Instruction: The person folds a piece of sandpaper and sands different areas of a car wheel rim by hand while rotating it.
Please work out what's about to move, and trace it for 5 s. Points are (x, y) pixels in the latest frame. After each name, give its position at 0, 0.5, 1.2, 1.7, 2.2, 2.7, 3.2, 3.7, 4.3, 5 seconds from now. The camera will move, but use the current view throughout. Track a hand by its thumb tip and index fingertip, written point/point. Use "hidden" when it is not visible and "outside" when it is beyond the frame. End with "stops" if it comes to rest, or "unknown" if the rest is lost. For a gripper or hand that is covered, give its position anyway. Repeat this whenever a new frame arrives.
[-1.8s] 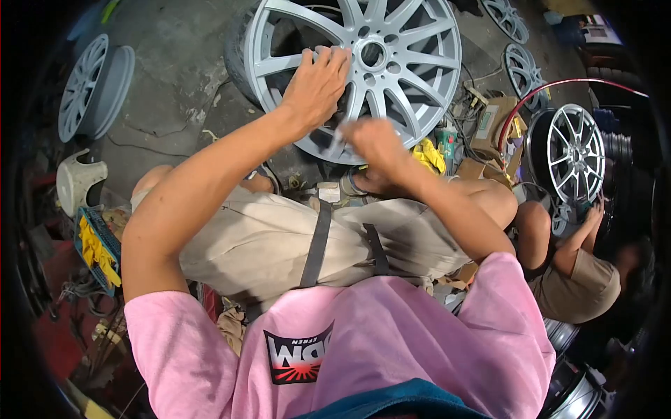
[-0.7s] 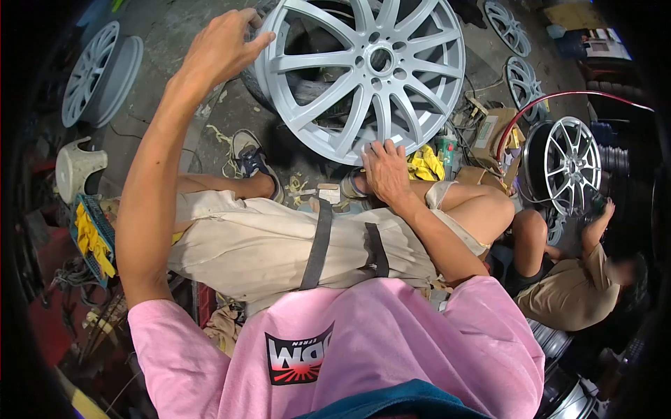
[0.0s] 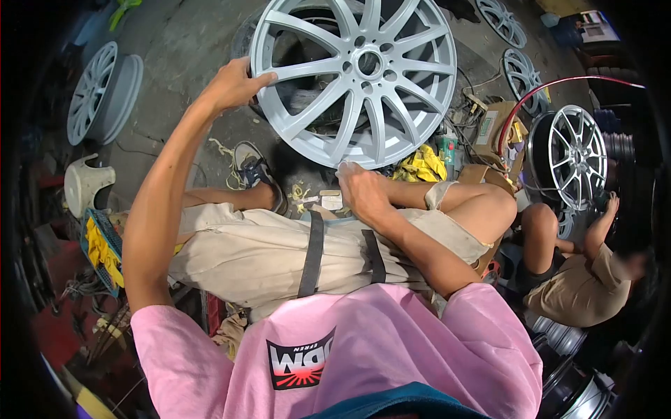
folded piece of sandpaper: (344, 168) (356, 152) (410, 109) (390, 118) (320, 120) (351, 77) (318, 111) (365, 73) (348, 80) (310, 117)
left hand: (274, 77)/(259, 80) (279, 79)/(271, 88) (279, 105)/(277, 117) (302, 7)/(287, 4) outside/(257, 8) (251, 101)/(243, 108) (267, 101)/(268, 104) (268, 108)/(268, 106) (269, 107)/(270, 108) outside/(301, 7)
right hand: (339, 181)/(345, 172) (359, 146)/(352, 153) (411, 113)/(409, 110) (392, 124)/(389, 123) (327, 128)/(319, 115) (352, 84)/(350, 78) (324, 118)/(321, 113) (369, 79)/(365, 73) (350, 89)/(346, 80) (308, 117)/(312, 128)

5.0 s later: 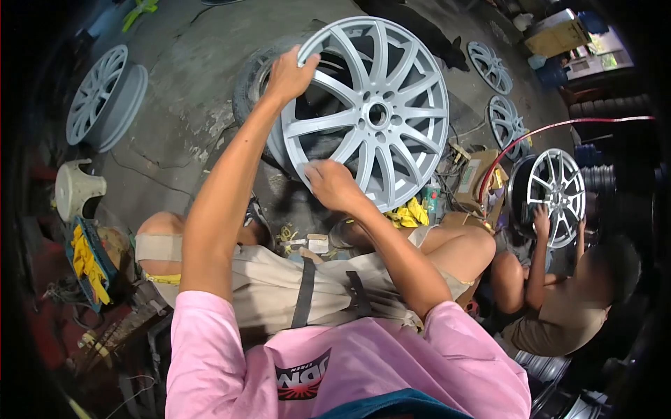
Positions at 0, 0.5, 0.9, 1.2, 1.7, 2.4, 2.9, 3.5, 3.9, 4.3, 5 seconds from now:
folded piece of sandpaper: (309, 168) (330, 142) (309, 168) (317, 151) (299, 149) (305, 145) (328, 134) (316, 140) (319, 123) (357, 200) (361, 152)
left hand: (317, 51)/(312, 57) (315, 56)/(298, 65) (315, 54)/(296, 63) (316, 54)/(297, 64) (316, 55)/(297, 63) (315, 54)/(298, 63) (311, 53)/(293, 59) (316, 53)/(301, 60) (319, 54)/(303, 56) (319, 139)/(317, 119) (328, 129)/(327, 125)
right hand: (308, 168)/(310, 178) (330, 144)/(316, 147) (307, 168)/(310, 173) (326, 153)/(309, 162) (305, 180)/(297, 156) (301, 147)/(296, 161) (332, 132)/(313, 138) (315, 134)/(307, 137) (328, 112)/(316, 113) (365, 205)/(357, 188) (361, 167)/(364, 166)

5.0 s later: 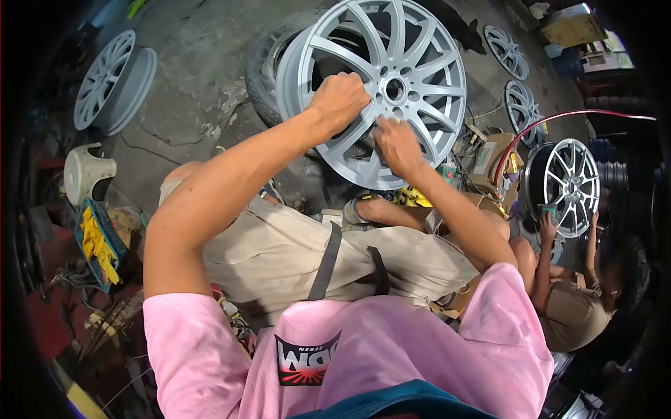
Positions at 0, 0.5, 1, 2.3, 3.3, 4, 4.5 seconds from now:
folded piece of sandpaper: (379, 126) (370, 178) (343, 162) (361, 152) (385, 156) (377, 146) (369, 148)
left hand: (345, 101)/(345, 97) (339, 112)/(333, 104) (364, 91)/(348, 82) (270, 106)/(256, 101) (316, 52)/(303, 48) (299, 69)/(277, 64) (286, 96)/(270, 92)
right hand: (378, 141)/(381, 140) (375, 191)/(369, 179) (347, 165)/(346, 167) (365, 150)/(355, 157) (388, 150)/(377, 160) (381, 156)/(379, 147) (372, 161)/(372, 152)

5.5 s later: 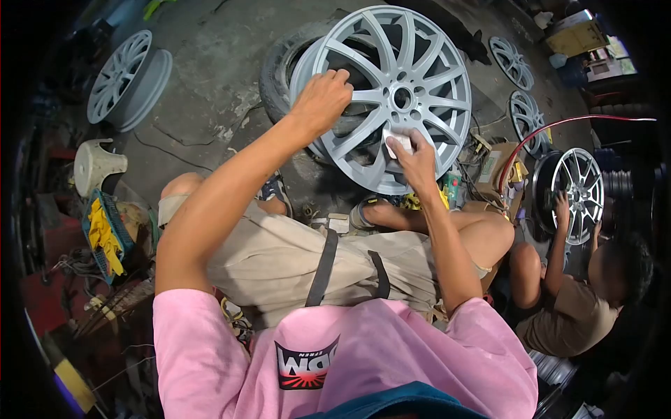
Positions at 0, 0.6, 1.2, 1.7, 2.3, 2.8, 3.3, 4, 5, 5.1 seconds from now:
folded piece of sandpaper: (398, 146) (330, 100) (359, 102) (381, 65) (323, 102) (344, 104) (399, 109) (379, 114) (341, 140) (357, 140)
left hand: (343, 103)/(341, 95) (331, 64)/(322, 61) (300, 40)/(283, 42) (303, 41)/(286, 41) (299, 50)/(282, 49) (320, 52)/(306, 48) (312, 51)/(299, 54) (309, 84)/(298, 79) (299, 82)/(289, 77) (296, 89)/(286, 85)
right hand: (389, 138)/(393, 132) (345, 105)/(344, 98) (359, 110)/(363, 98) (365, 78)/(378, 73) (331, 112)/(325, 100) (356, 109)/(352, 100) (390, 106)/(393, 107) (378, 127)/(377, 112) (341, 146)/(347, 149) (357, 139)/(364, 144)

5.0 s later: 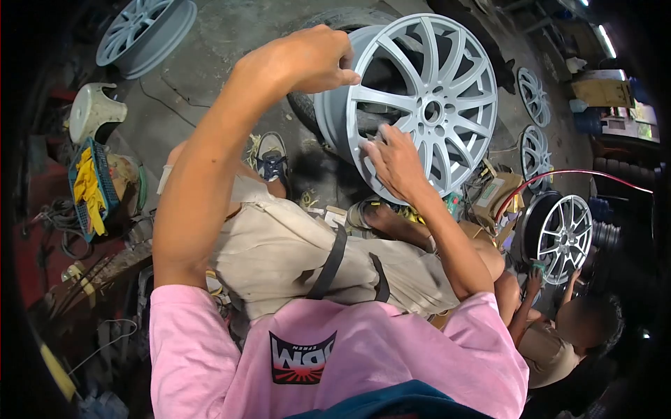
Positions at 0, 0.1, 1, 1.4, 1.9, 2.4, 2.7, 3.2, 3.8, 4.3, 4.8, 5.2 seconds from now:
folded piece of sandpaper: (369, 142) (386, 147) (366, 115) (366, 133) (370, 133) (364, 115) (363, 145) (367, 113) (362, 140) (364, 122) (407, 154) (405, 160)
left hand: (350, 74)/(337, 64) (344, 81)/(331, 72) (362, 78)/(347, 70) (354, 79)/(338, 72) (342, 78)/(328, 68) (353, 80)/(337, 72) (348, 78)/(334, 70) (355, 87)/(340, 79) (353, 98)/(339, 89) (350, 113)/(340, 103) (359, 156)/(360, 138) (373, 147)/(372, 130)
right hand: (368, 150)/(372, 153) (388, 147)/(391, 152) (358, 119)/(360, 119) (361, 127)/(364, 127) (374, 128)/(374, 136) (357, 135)/(363, 113) (362, 166)/(364, 145) (358, 133)/(365, 117) (358, 143)/(356, 147) (362, 116)/(353, 125) (414, 153)/(402, 151) (401, 167)/(400, 162)

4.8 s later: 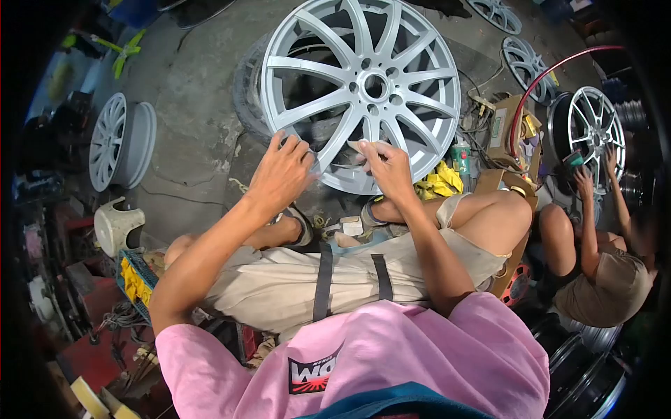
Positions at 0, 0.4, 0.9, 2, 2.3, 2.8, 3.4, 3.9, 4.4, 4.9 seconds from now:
folded piece of sandpaper: (359, 148) (361, 154) (365, 152) (272, 101) (270, 94) (274, 110) (284, 72) (279, 72) (269, 65) (363, 89)
left hand: (313, 175)/(305, 158) (311, 165)/(304, 149) (297, 107)/(282, 75) (235, 129)/(227, 133) (236, 131)/(228, 132) (237, 134)/(232, 132) (240, 136)/(233, 134) (238, 137)/(230, 135) (241, 140)/(234, 137) (252, 139)/(243, 136)
right hand: (362, 144)/(355, 146) (358, 163)/(358, 157) (361, 158)/(368, 162) (294, 110)/(271, 103) (286, 101)/(267, 93) (297, 118)/(276, 110) (298, 79)/(282, 69) (289, 81)/(276, 72) (282, 83)/(273, 73) (365, 96)/(359, 87)

